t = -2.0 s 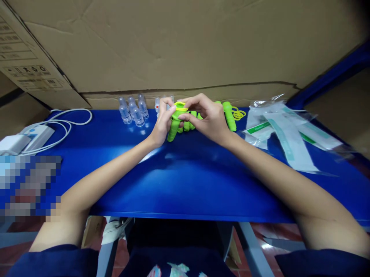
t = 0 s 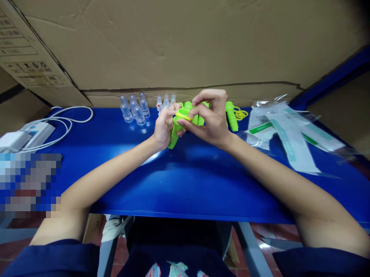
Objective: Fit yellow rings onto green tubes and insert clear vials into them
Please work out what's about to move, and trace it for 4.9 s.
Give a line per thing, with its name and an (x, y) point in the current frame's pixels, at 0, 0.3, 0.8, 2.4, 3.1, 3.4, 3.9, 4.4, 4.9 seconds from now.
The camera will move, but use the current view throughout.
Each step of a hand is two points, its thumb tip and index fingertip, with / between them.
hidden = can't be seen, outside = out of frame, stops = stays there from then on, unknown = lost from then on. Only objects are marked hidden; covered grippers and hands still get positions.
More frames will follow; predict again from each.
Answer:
green plastic tube: (177, 128) (175, 126) (176, 128) (180, 118) stops
yellow ring: (183, 116) (179, 114) (177, 118) (185, 108) (184, 109) (179, 110) stops
left hand: (174, 99)/(180, 110) (169, 99)/(176, 110) (168, 100)/(179, 114) (188, 104)/(189, 106) (185, 111)/(185, 103) (180, 110)/(179, 107) (181, 112)/(181, 111) stops
right hand: (178, 122)/(184, 117) (178, 118)/(186, 115) (180, 123)/(180, 121) (173, 125)/(174, 126) (173, 125)/(175, 126) (172, 126)/(176, 128) (173, 127)/(179, 128) unknown

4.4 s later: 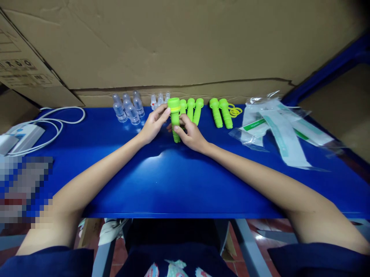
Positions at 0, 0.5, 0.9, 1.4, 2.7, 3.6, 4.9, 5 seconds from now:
green plastic tube: (175, 120) (175, 120) (174, 121) (175, 119) (178, 123) (176, 121) (167, 129) (169, 128)
left hand: (172, 110)/(177, 110) (174, 110)/(175, 109) (173, 110)/(176, 111) (176, 108)/(174, 105) (176, 110)/(181, 110) (177, 111)/(178, 107) (175, 105)/(183, 117) (175, 104)/(184, 116)

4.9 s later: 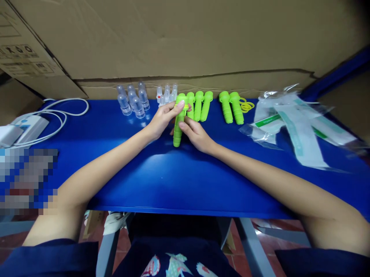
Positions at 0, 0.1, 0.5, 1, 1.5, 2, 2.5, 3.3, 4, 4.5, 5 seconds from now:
green plastic tube: hidden hidden hidden (216, 107) (221, 104) (223, 101) (218, 107) stops
yellow ring: (182, 107) (183, 105) (185, 102) (204, 101) (217, 100) hidden hidden hidden hidden hidden hidden
green plastic tube: (206, 106) (206, 106) (206, 106) (206, 106) (206, 106) (206, 106) (207, 106) (202, 88) (179, 111) stops
left hand: (184, 96)/(191, 110) (185, 95)/(192, 109) (187, 102)/(193, 106) (188, 111)/(192, 111) (189, 114)/(193, 114) (189, 114)/(193, 115) (189, 114)/(193, 115) (184, 111)/(188, 113) (180, 104)/(185, 109) stops
right hand: (178, 123)/(174, 129) (175, 126)/(174, 129) (178, 121)/(174, 120) unknown

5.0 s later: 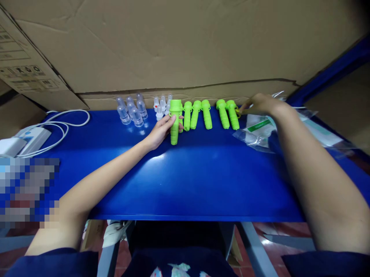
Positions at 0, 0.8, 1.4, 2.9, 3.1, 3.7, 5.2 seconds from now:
green plastic tube: (175, 122) (175, 123) (174, 124) (173, 114) (173, 116) (171, 117) (167, 111)
yellow ring: (238, 111) (196, 97) (175, 98) (178, 106) (179, 108) (176, 107) (170, 105)
left hand: (177, 114)/(183, 119) (178, 114)/(183, 120) (178, 116)/(180, 115) (169, 97)/(177, 114) (171, 98)/(176, 116) (164, 96)/(176, 114) (167, 101)/(170, 122)
right hand: (241, 115)/(241, 114) (194, 98)/(198, 100) (172, 96)/(176, 98) (174, 104)/(187, 106) (178, 110)/(190, 112) (180, 114)/(188, 111) (170, 112)/(176, 102)

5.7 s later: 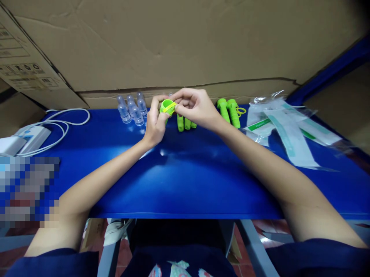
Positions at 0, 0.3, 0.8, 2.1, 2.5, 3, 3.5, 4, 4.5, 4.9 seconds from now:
green plastic tube: (166, 110) (167, 112) (165, 115) (165, 126) (165, 127) (166, 127) (167, 124) (172, 121) stops
yellow ring: (169, 108) (168, 107) (168, 106) (175, 117) (172, 112) (175, 113) (174, 113) (174, 115) stops
left hand: (169, 104)/(168, 101) (169, 109)/(164, 99) (169, 110)/(164, 97) (177, 120)/(180, 116) (175, 114)/(176, 109) (180, 118)/(177, 106) (180, 118)/(175, 106) (179, 120)/(176, 108) (181, 125)/(177, 112) (180, 120)/(174, 107)
right hand: (165, 109)/(171, 105) (167, 113)/(172, 106) (169, 106)/(175, 104) (177, 119)/(181, 116) (174, 116)/(179, 112) (176, 118)/(180, 112) (175, 115)/(180, 112) (176, 114)/(181, 114) (177, 117)/(183, 117) (176, 118)/(185, 118)

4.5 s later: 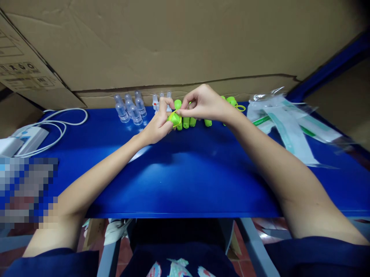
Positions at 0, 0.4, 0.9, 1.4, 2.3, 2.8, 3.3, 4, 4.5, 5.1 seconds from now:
green plastic tube: (172, 122) (172, 121) (171, 123) (169, 123) (160, 130) (164, 131) (171, 113) (176, 119) stops
yellow ring: (173, 115) (174, 116) (172, 117) (171, 118) (169, 121) (173, 115) (176, 103) stops
left hand: (179, 124)/(175, 111) (178, 119)/(172, 105) (176, 120)/(170, 106) (175, 117)/(171, 102) (165, 111)/(171, 105) (172, 111)/(177, 106) (182, 110)/(179, 96) (180, 119)/(174, 99) (179, 117)/(175, 104) (168, 103)/(166, 103)
right hand: (175, 116)/(182, 116) (174, 117)/(183, 116) (171, 115)/(180, 115) (170, 115)/(178, 115) (172, 127)/(184, 125) (171, 98)/(181, 118) (161, 133)/(164, 126) (163, 123)/(167, 124) (165, 125)/(168, 124) (167, 124)/(172, 124)

